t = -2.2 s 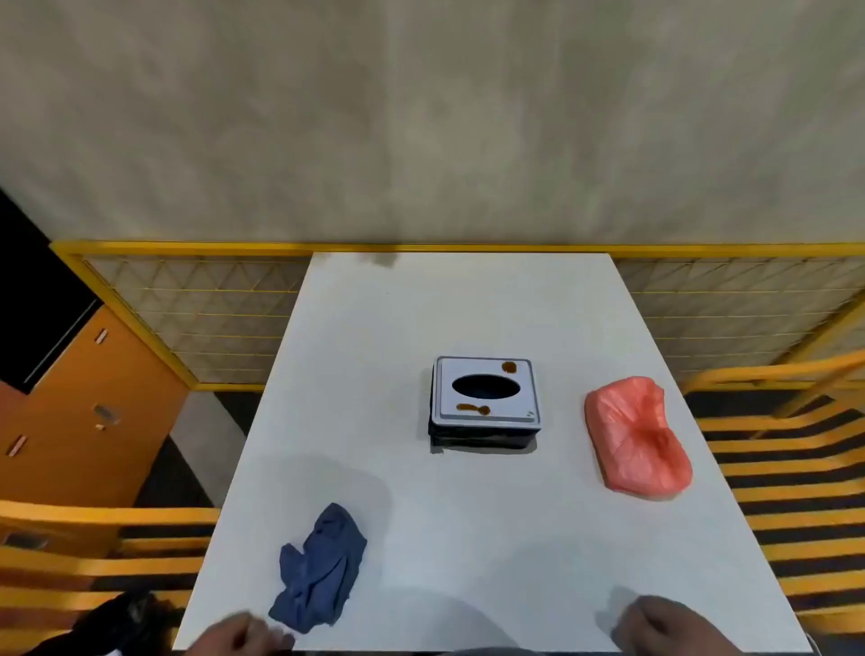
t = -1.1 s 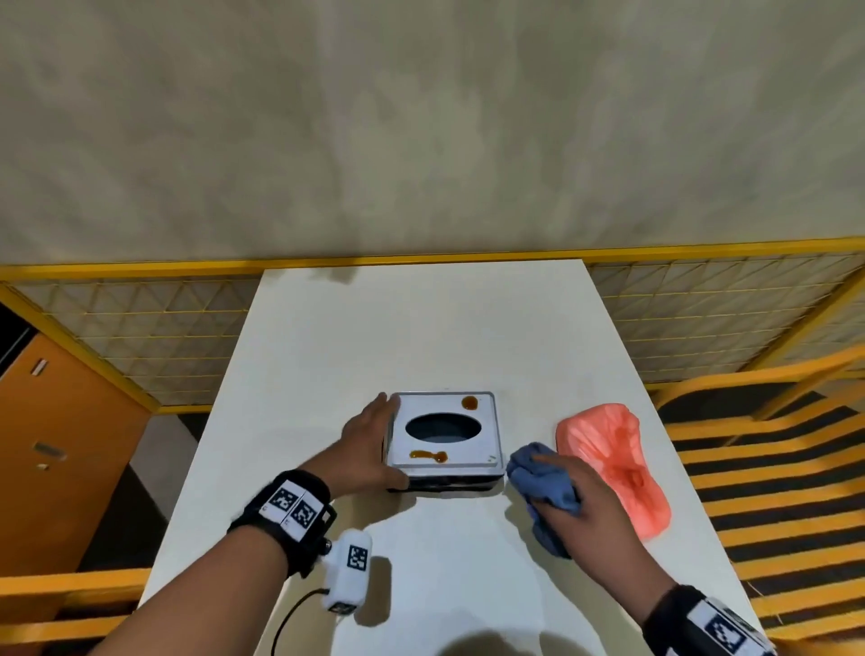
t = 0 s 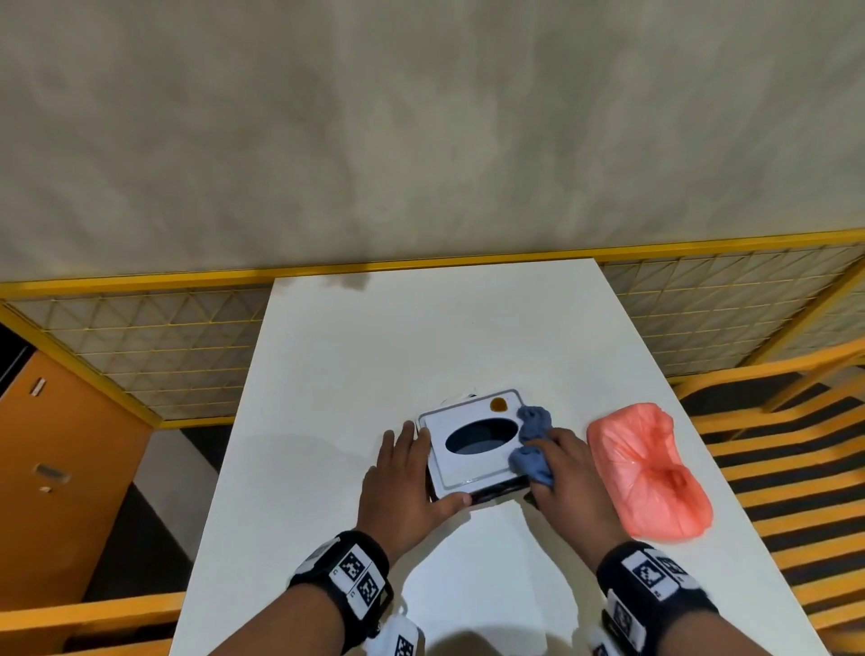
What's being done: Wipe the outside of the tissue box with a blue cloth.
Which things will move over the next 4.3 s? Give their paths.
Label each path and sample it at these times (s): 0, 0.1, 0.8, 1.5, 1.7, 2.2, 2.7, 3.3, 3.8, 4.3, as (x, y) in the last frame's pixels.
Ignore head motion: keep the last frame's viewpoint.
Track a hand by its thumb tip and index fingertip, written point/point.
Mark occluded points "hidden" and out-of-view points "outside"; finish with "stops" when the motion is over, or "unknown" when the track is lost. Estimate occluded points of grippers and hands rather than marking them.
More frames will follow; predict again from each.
blue cloth: (532, 445) (529, 447) (527, 450) (524, 456) (517, 456) (470, 467) (567, 501) (593, 515) (500, 476) (502, 426)
left hand: (467, 494)/(422, 425) (469, 495)/(423, 425) (464, 498)/(424, 423) (461, 498)/(424, 424) (460, 498)/(424, 422) (458, 500)/(425, 423) (415, 467)/(425, 414) (502, 516)/(493, 458) (448, 508)/(469, 470) (428, 507)/(464, 471)
right hand: (540, 481)/(526, 448) (536, 483)/(522, 453) (546, 492)/(527, 475) (552, 506)/(516, 480) (538, 508)/(508, 490) (492, 519)/(456, 496) (584, 511)/(567, 518) (610, 536)/(578, 492) (513, 519)/(480, 493) (519, 450)/(494, 429)

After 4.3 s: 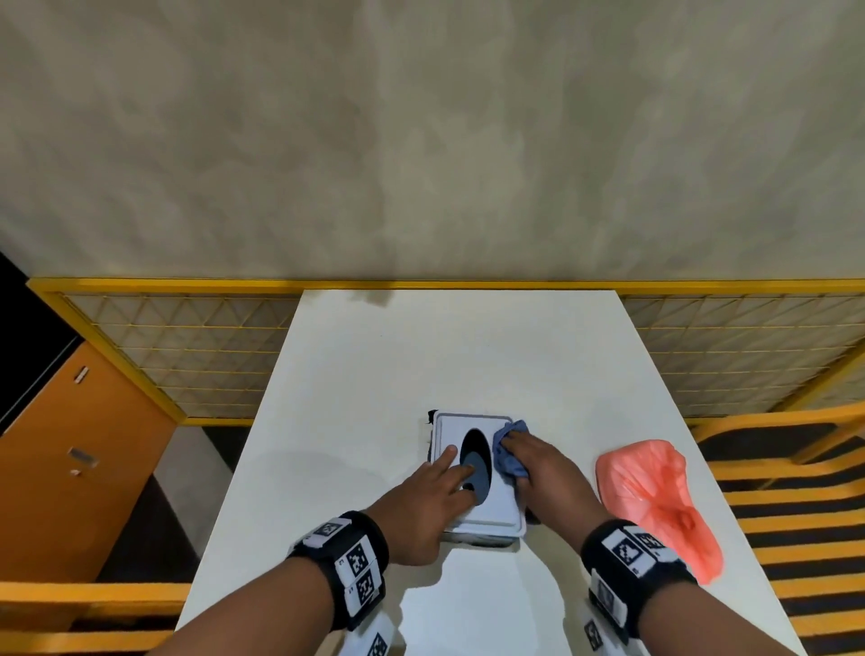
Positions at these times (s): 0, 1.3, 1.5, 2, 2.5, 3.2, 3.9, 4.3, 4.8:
blue cloth: (510, 449) (499, 446) (504, 428) (586, 483) (534, 510) (472, 440) (451, 506) (478, 428) (521, 434)
black tissue box: (476, 487) (468, 489) (471, 488) (468, 485) (478, 492) (464, 506) (472, 485) (465, 494) (472, 488)
white lid with oval slot: (476, 471) (470, 475) (472, 473) (469, 467) (448, 468) (431, 482) (440, 462) stops
left hand: (429, 522)/(468, 491) (433, 524)/(452, 503) (431, 548)/(450, 521) (502, 553)/(470, 491) (451, 533)/(448, 513) (440, 521)/(448, 499) (438, 527)/(454, 494) (440, 519)/(448, 497) (439, 541)/(442, 508)
right hand: (524, 475)/(501, 451) (513, 489)/(492, 445) (520, 451)/(501, 433) (596, 480)/(588, 448) (561, 564)/(527, 498) (493, 482)/(469, 442) (484, 551)/(447, 507) (487, 454)/(474, 421) (521, 417)/(514, 407)

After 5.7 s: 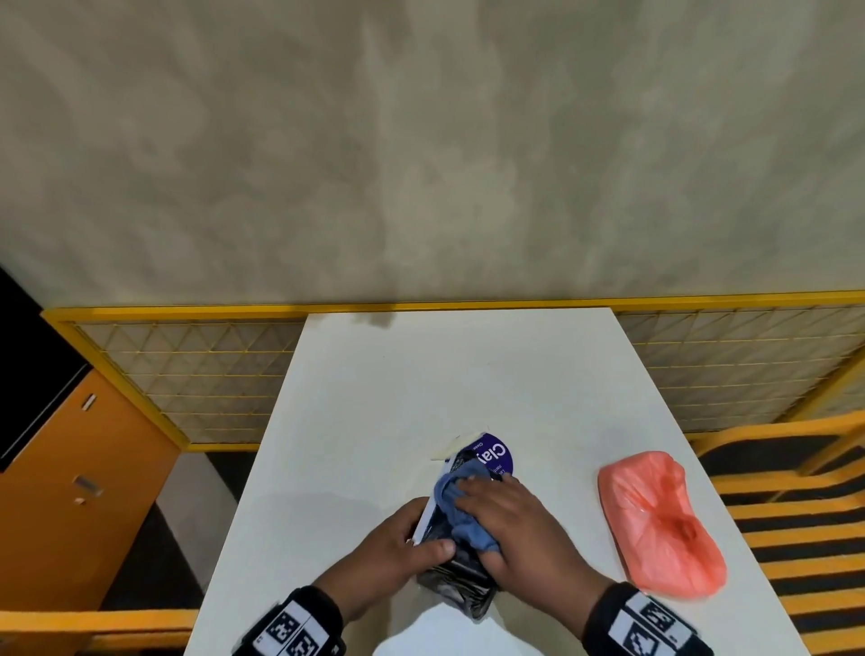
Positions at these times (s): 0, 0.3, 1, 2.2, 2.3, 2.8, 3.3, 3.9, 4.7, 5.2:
blue cloth: (461, 500) (478, 461) (466, 459) (552, 522) (469, 538) (478, 471) (441, 535) (467, 481) (455, 497) (542, 474)
black tissue box: (464, 544) (466, 531) (464, 537) (468, 536) (474, 544) (461, 547) (463, 552) (460, 559) (455, 575) (477, 543)
white lid with oval slot: (427, 517) (434, 494) (433, 501) (438, 503) (442, 506) (429, 524) (417, 566) (435, 512) (431, 522) (444, 504)
left hand: (454, 541)/(452, 503) (456, 537)/(455, 497) (461, 541)/(457, 496) (439, 565)/(441, 531) (446, 582)/(448, 533) (451, 602)/(458, 544) (447, 617)/(451, 557) (468, 531)/(450, 517) (464, 531)/(444, 529) (470, 542)/(456, 515)
right hand: (488, 550)/(455, 509) (491, 484)/(472, 455) (484, 499)/(462, 470) (562, 529)/(536, 494) (496, 583)/(463, 538) (502, 506)/(480, 489) (470, 578)/(436, 546) (487, 519)/(470, 483) (479, 541)/(449, 509) (543, 441)/(533, 436)

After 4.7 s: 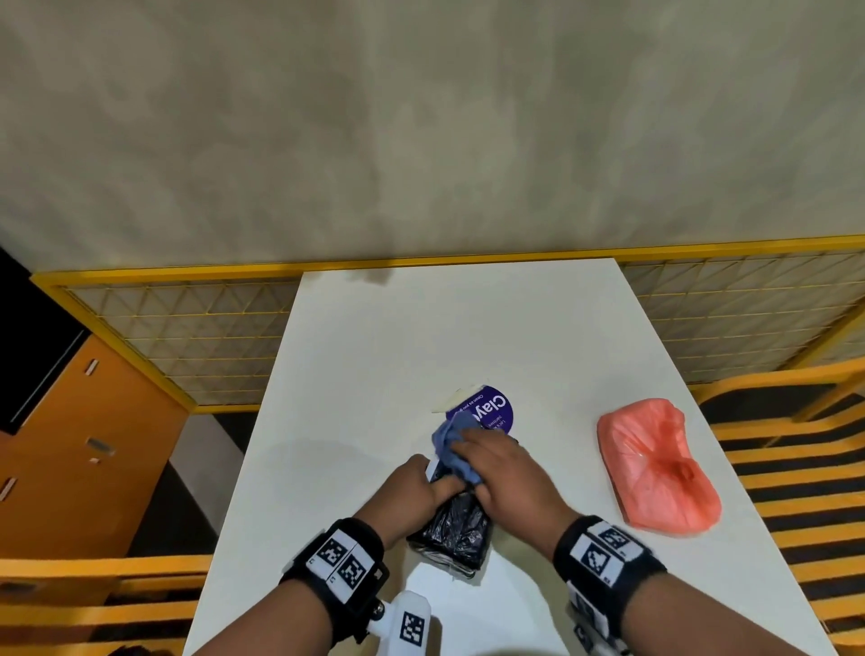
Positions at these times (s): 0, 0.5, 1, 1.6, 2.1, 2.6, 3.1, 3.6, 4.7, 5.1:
blue cloth: (456, 445) (542, 420) (474, 444) (541, 433) (559, 461) (552, 507) (536, 445) (493, 444) (503, 441) (489, 413)
black tissue box: (457, 517) (477, 487) (471, 506) (474, 498) (470, 471) (470, 483) (460, 491) (464, 504) (467, 507) (470, 512)
white lid with oval slot: (432, 469) (444, 451) (434, 479) hidden hidden hidden hidden hidden hidden hidden
left hand: (465, 477)/(445, 475) (470, 486)/(457, 462) (454, 527)/(457, 475) (441, 512)/(452, 472) (413, 449)/(446, 475) (417, 422)/(453, 466) (435, 453)/(431, 460) (435, 474)/(443, 471) (437, 471)/(446, 479) (439, 466)/(447, 481)
right hand: (480, 485)/(450, 456) (543, 388)/(533, 384) (494, 472)/(465, 440) (529, 409)/(522, 414) (545, 416)/(533, 417) (540, 439)/(532, 457) (531, 451)/(520, 432) (519, 464)/(487, 445) (516, 460)/(497, 445) (497, 436)/(480, 417)

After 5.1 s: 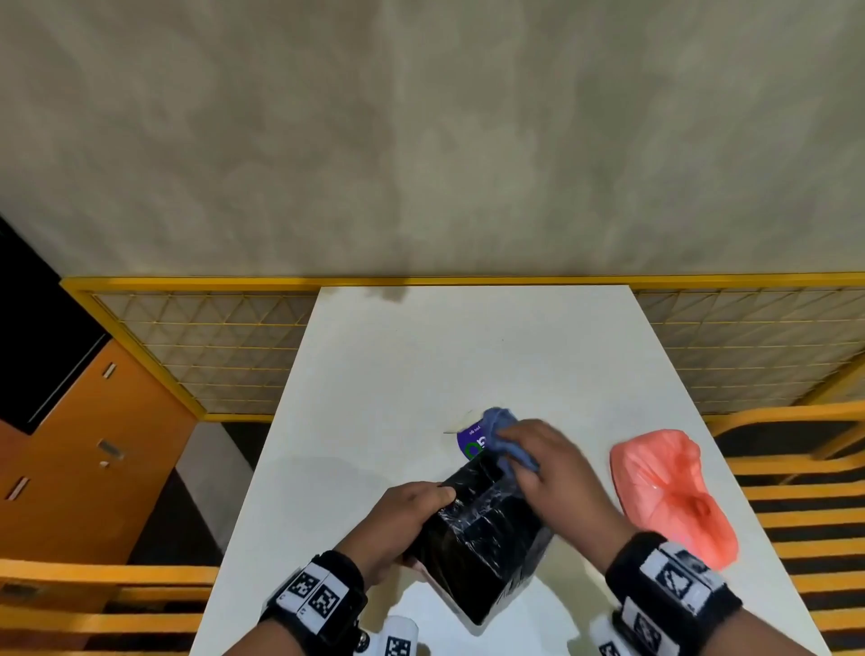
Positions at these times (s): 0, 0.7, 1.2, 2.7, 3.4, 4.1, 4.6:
blue cloth: (504, 438) (498, 436) (484, 452) (558, 487) (552, 496) (473, 525) (587, 515)
right hand: (512, 462)/(495, 442) (511, 451)/(502, 455) (502, 490)/(490, 488) (576, 505)/(560, 494) (562, 520)/(544, 496) (482, 562)/(455, 538) (586, 492)/(569, 484)

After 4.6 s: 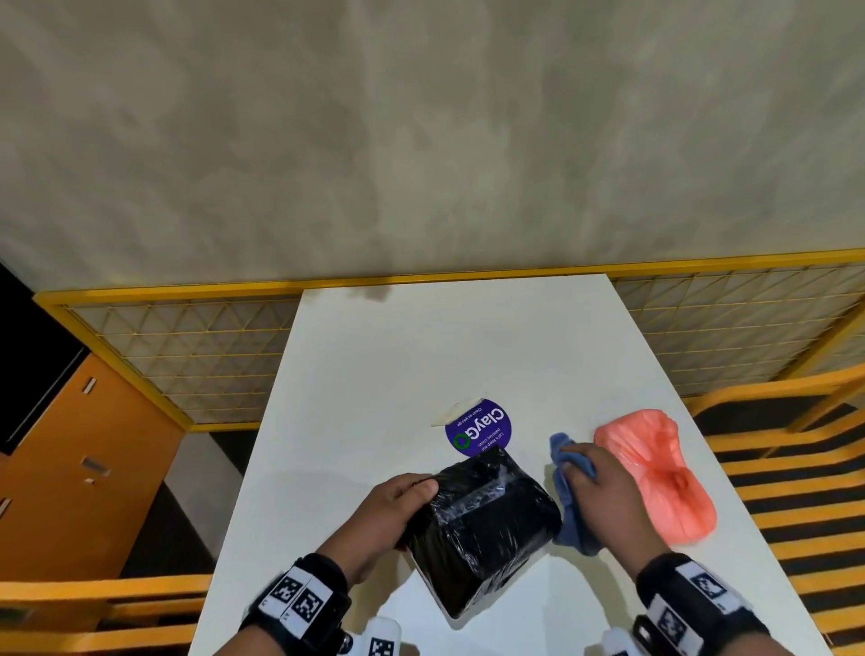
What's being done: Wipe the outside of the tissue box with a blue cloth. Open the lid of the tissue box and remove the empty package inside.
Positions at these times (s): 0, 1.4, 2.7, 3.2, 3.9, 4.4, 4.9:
blue cloth: (572, 494) (436, 619) outside hidden hidden outside outside
black tissue box: (480, 530) (494, 485) (483, 477) (486, 477) (483, 469) (489, 460) (488, 459)
white lid with oval slot: hidden (491, 452) (485, 452) (485, 456) (483, 449) (433, 390) (334, 486)
left hand: (436, 484)/(445, 486) (453, 519)/(478, 521) outside/(397, 655) (491, 527)/(492, 467) (523, 491)/(503, 456) (458, 419)/(438, 392) (362, 524)/(348, 498)
right hand: (570, 471)/(553, 465) (532, 463)/(539, 454) (514, 506)/(518, 450) (531, 509)/(524, 451) (522, 500)/(515, 466) (530, 498)/(527, 458) (527, 507)/(533, 456)

